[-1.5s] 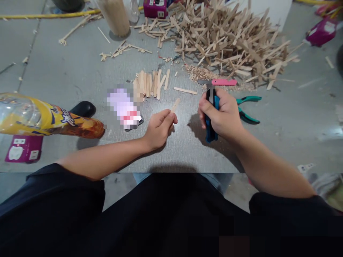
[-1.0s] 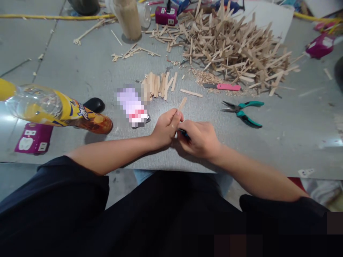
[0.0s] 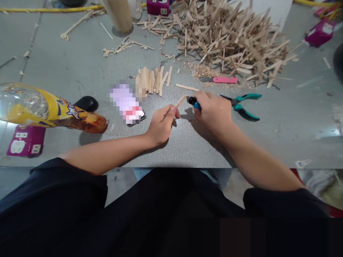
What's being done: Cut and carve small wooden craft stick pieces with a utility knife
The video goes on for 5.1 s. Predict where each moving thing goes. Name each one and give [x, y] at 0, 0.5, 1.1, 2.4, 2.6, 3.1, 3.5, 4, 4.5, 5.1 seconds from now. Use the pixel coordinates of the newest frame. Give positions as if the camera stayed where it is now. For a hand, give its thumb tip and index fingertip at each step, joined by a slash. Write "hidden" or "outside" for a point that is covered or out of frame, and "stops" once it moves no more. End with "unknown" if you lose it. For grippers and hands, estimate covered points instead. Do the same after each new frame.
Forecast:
blue utility knife: [197, 105] [196, 113] [199, 128] [205, 137] [208, 137] [203, 134] [203, 132] [205, 134] [209, 134] [213, 134]
wooden craft stick: [180, 102] [180, 102] [182, 103] [184, 110] [186, 109] [186, 106] [186, 105] [186, 107] [186, 109] [188, 110]
left hand: [179, 104]/[176, 121] [181, 104]/[176, 115] [181, 107]/[177, 117] [183, 112]/[181, 118] [185, 112]/[182, 119] [183, 105]/[176, 119] [183, 107]/[177, 119] [183, 109]/[179, 118] [180, 110]/[177, 122] [184, 109]/[177, 122]
right hand: [199, 108]/[194, 102] [185, 115]/[188, 111] [184, 105]/[182, 116] [188, 113]/[185, 116] [188, 113]/[187, 116] [186, 110]/[186, 116] [186, 105]/[187, 115] [185, 107]/[187, 116] [189, 114]/[187, 121] [188, 113]/[187, 125]

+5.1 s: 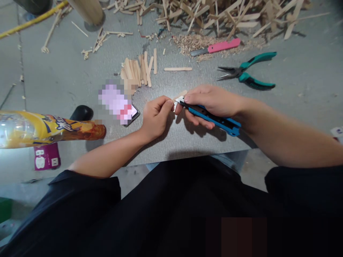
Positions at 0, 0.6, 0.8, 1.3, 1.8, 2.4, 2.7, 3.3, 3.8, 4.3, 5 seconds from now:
blue utility knife: [211, 119] [207, 117] [207, 116] [207, 77] [201, 81] [207, 83] [211, 85] [222, 90] stops
wooden craft stick: [180, 96] [177, 95] [177, 95] [175, 92] [175, 103] [167, 93] [161, 89] [170, 91] [176, 98] [175, 92] [177, 102]
thin wooden stick piece: hidden hidden hidden hidden hidden hidden [170, 58] [175, 97] [181, 103] [179, 96] [182, 105]
left hand: [174, 97]/[171, 113] [174, 98]/[173, 111] [175, 97]/[172, 113] [171, 96]/[172, 108] [177, 102]/[163, 120] [166, 100]/[169, 114] [162, 91]/[168, 105] [172, 97]/[175, 107] [175, 108]/[173, 114] [174, 102]/[174, 108] [182, 102]/[178, 117]
right hand: [178, 100]/[180, 114] [181, 101]/[179, 109] [179, 101]/[181, 112] [189, 82]/[194, 85] [188, 84]/[191, 77] [154, 81]/[154, 85] [162, 68]/[166, 62] [169, 94]/[176, 96] [172, 102]/[180, 105] [175, 96]/[183, 99] [177, 107]/[184, 109]

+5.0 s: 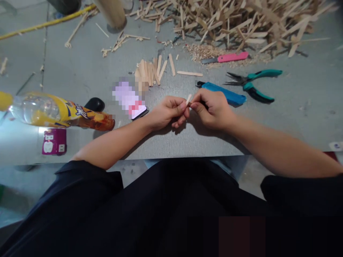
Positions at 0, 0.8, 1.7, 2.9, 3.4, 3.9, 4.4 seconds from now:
wooden craft stick: [188, 101] [191, 109] [194, 106] [196, 116] [189, 101] [189, 108] [191, 108]
thin wooden stick piece: [191, 105] [193, 113] [196, 109] [198, 118] [192, 105] [191, 112] [192, 112]
left hand: [193, 100]/[186, 116] [201, 115]/[188, 127] [201, 110]/[190, 122] [202, 118]/[191, 130] [202, 99]/[188, 117] [200, 110]/[186, 124] [197, 115]/[187, 128]
right hand: [187, 105]/[192, 110] [187, 113]/[202, 117] [194, 106]/[199, 114] [193, 109]/[200, 126] [192, 107]/[190, 111] [189, 111]/[195, 119] [190, 112]/[194, 120]

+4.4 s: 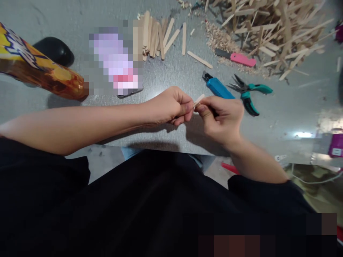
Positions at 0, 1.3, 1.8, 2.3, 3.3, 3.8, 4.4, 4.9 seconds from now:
wooden craft stick: [198, 101] [193, 83] [196, 89] [198, 91] [195, 99] [187, 74] [190, 88] [187, 91]
thin wooden stick piece: [197, 106] [207, 90] [207, 94] [210, 95] [194, 104] [201, 95] [195, 95] [189, 99]
left hand: [201, 110]/[187, 122] [195, 88]/[182, 103] [201, 92]/[184, 108] [203, 93]/[184, 110] [204, 99]/[177, 113] [196, 81]/[169, 101] [189, 93]/[180, 107] [184, 99]/[175, 106]
right hand: [197, 105]/[196, 116] [231, 74]/[237, 62] [211, 84]/[227, 66] [223, 93]/[233, 69] [194, 105]/[193, 108] [200, 98]/[208, 101] [190, 93]/[190, 101] [186, 95]/[191, 106]

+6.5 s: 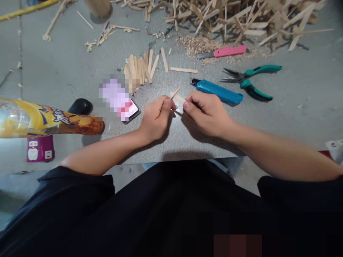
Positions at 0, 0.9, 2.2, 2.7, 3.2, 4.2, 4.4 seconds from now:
wooden craft stick: [175, 94] hidden [179, 105] [179, 108] [175, 107] [162, 110] [161, 107]
thin wooden stick piece: [181, 100] [189, 87] [191, 96] [195, 89] [196, 87] hidden hidden
right hand: [177, 104]/[189, 114] [189, 92]/[190, 99] [181, 102]/[190, 111] [184, 98]/[189, 107] [182, 94]/[193, 105] outside unknown

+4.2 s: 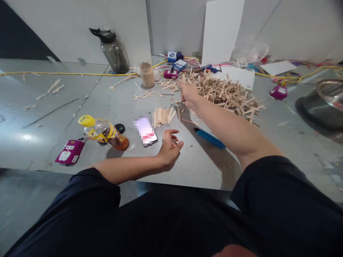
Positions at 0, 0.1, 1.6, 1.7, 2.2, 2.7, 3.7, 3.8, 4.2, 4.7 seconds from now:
blue utility knife: [211, 138] [211, 138] [234, 116] [232, 117] [247, 113] [212, 137] [230, 145] [229, 146] [223, 151] [216, 155]
wooden craft stick: [175, 142] [176, 140] [186, 150] [189, 148] [193, 140] [188, 148] [189, 144] [187, 144] [190, 149] [192, 155]
left hand: [182, 142]/[177, 134] [181, 141]/[179, 135] [178, 141]/[182, 145] [181, 139]/[184, 143] [186, 137]/[185, 137] [186, 150]/[185, 147] [190, 162]/[186, 156] [190, 164]/[186, 156] [191, 184]/[190, 156] [192, 187]/[193, 156]

